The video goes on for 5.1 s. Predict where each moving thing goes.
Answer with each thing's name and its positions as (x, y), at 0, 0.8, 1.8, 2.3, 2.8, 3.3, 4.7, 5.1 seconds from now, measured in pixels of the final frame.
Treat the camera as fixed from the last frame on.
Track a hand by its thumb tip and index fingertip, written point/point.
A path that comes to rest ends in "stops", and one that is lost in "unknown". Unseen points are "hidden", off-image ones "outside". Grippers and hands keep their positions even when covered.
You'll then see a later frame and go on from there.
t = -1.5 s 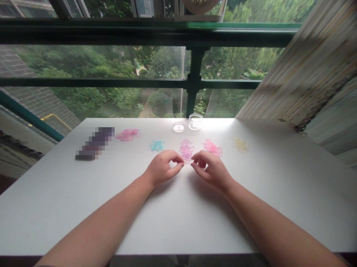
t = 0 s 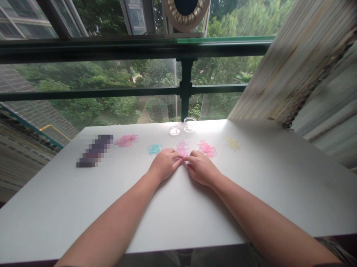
small pink rubber band: hidden hidden hidden hidden (181, 156) (180, 157) (177, 160) (129, 146)
left hand: (183, 160)/(185, 159) (177, 162)/(179, 156) (182, 163)/(183, 158) (180, 160)/(181, 158) (182, 158)/(182, 157) (179, 158)/(182, 155) (176, 161)/(178, 160) (128, 148)/(129, 147)
right hand: (189, 165)/(183, 163) (190, 165)/(183, 161) (190, 164)/(180, 160) (193, 162)/(183, 158) (187, 164)/(183, 159) (190, 164)/(182, 160) (197, 161)/(187, 158) (193, 161)/(188, 159)

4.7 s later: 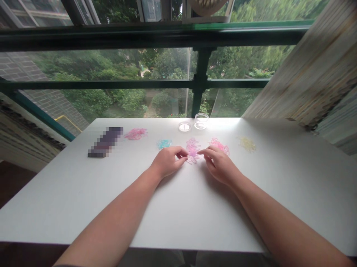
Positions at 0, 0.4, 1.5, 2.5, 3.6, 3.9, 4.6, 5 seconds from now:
small pink rubber band: (187, 157) (138, 139) (136, 139) (168, 151) (190, 163) (189, 166) stops
left hand: (186, 158)/(188, 157) (137, 142)/(137, 140) (134, 140)/(136, 140) (164, 146)/(166, 150) (186, 169)/(188, 164) (186, 168)/(186, 169) stops
right hand: (207, 159)/(197, 155) (204, 159)/(198, 157) (201, 159)/(198, 159) (198, 163)/(193, 159) (195, 167)/(193, 168) stops

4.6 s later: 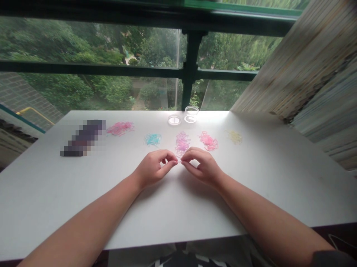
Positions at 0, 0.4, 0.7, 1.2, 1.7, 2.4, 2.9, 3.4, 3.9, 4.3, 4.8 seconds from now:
small pink rubber band: (179, 162) (180, 162) (189, 156) (212, 141) (212, 142) hidden hidden hidden hidden hidden hidden
small pink rubber band: hidden hidden hidden hidden hidden hidden hidden hidden (122, 132) (165, 135) (188, 159)
left hand: (175, 162)/(177, 164) (176, 163)/(178, 164) (172, 160)/(174, 161) (167, 156)/(167, 158) (166, 156)/(166, 157) (156, 148)/(155, 148) (122, 139)/(122, 137) (123, 136)/(124, 136) (122, 132)/(123, 134) (165, 136)/(164, 136) (187, 159)/(184, 159)
right hand: (185, 163)/(183, 164) (185, 164)/(184, 165) (193, 155)/(191, 157) (215, 142)/(212, 144) (215, 143)/(211, 144) (221, 137)/(214, 137) (192, 168)/(191, 172) (191, 168)/(192, 173) (191, 169)/(191, 173) (188, 172)/(187, 171) (190, 164)/(190, 163)

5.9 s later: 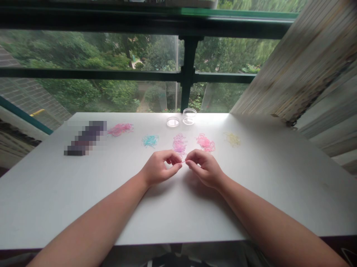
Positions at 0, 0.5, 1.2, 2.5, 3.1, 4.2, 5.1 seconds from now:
small pink rubber band: (184, 162) (183, 164) (181, 164) (183, 163) (184, 162) (185, 166) (212, 143)
left hand: (181, 166)/(181, 165) (179, 165)/(180, 167) (177, 165)/(177, 167) (181, 164)/(180, 166) (183, 164)/(183, 166) (181, 170)/(180, 172) (181, 167)/(182, 167)
right hand: (187, 162)/(188, 164) (188, 165)/(187, 166) (189, 169)/(187, 170) (188, 168)/(189, 168) (187, 164)/(187, 166) (190, 167)/(190, 168) (215, 145)/(212, 145)

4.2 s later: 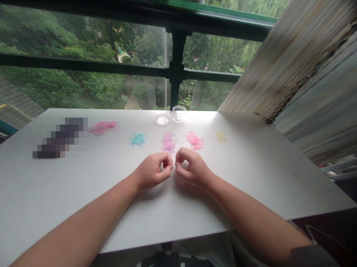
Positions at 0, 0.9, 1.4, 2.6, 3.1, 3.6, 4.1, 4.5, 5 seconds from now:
small pink rubber band: (175, 165) (201, 141) (200, 142) (198, 139) hidden hidden hidden hidden hidden
left hand: (171, 169)/(170, 171) (171, 165)/(171, 165) (170, 165)/(170, 165) (170, 164)/(170, 165) (169, 164)/(169, 165) (165, 160)/(166, 161) (119, 135)/(116, 130) (116, 134)/(115, 133) (115, 131)/(117, 133)
right hand: (180, 165)/(179, 166) (204, 143)/(201, 142) (204, 144)/(200, 143) (203, 143)/(197, 142) (206, 142)/(197, 141) (208, 137)/(202, 135) (189, 152)/(188, 155) (187, 153)/(186, 157) (183, 158)/(182, 162)

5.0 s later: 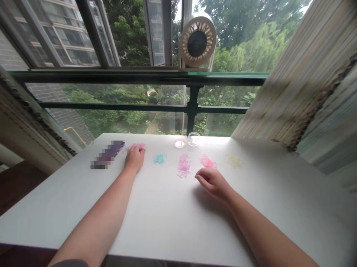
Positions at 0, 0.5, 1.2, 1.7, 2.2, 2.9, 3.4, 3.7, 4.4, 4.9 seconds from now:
small pinkish-purple rubber band: (143, 149) (189, 176) (189, 178) (189, 178) (189, 179) (188, 180) (188, 180) (181, 175) stops
left hand: (144, 150)/(145, 152) (187, 176)/(187, 177) (187, 179)/(186, 178) (186, 181)/(187, 179) (184, 179)/(185, 180) (183, 179)/(184, 181) (183, 180)/(184, 181) (179, 175)/(181, 176) (180, 174)/(179, 175) (178, 174)/(177, 174)
right hand: (198, 178)/(197, 182) (193, 182)/(190, 178) (193, 180)/(192, 180) (193, 181)/(193, 181) (194, 183)/(194, 183) (194, 183)/(194, 183) (194, 183)/(194, 183) (195, 181)/(194, 178) stops

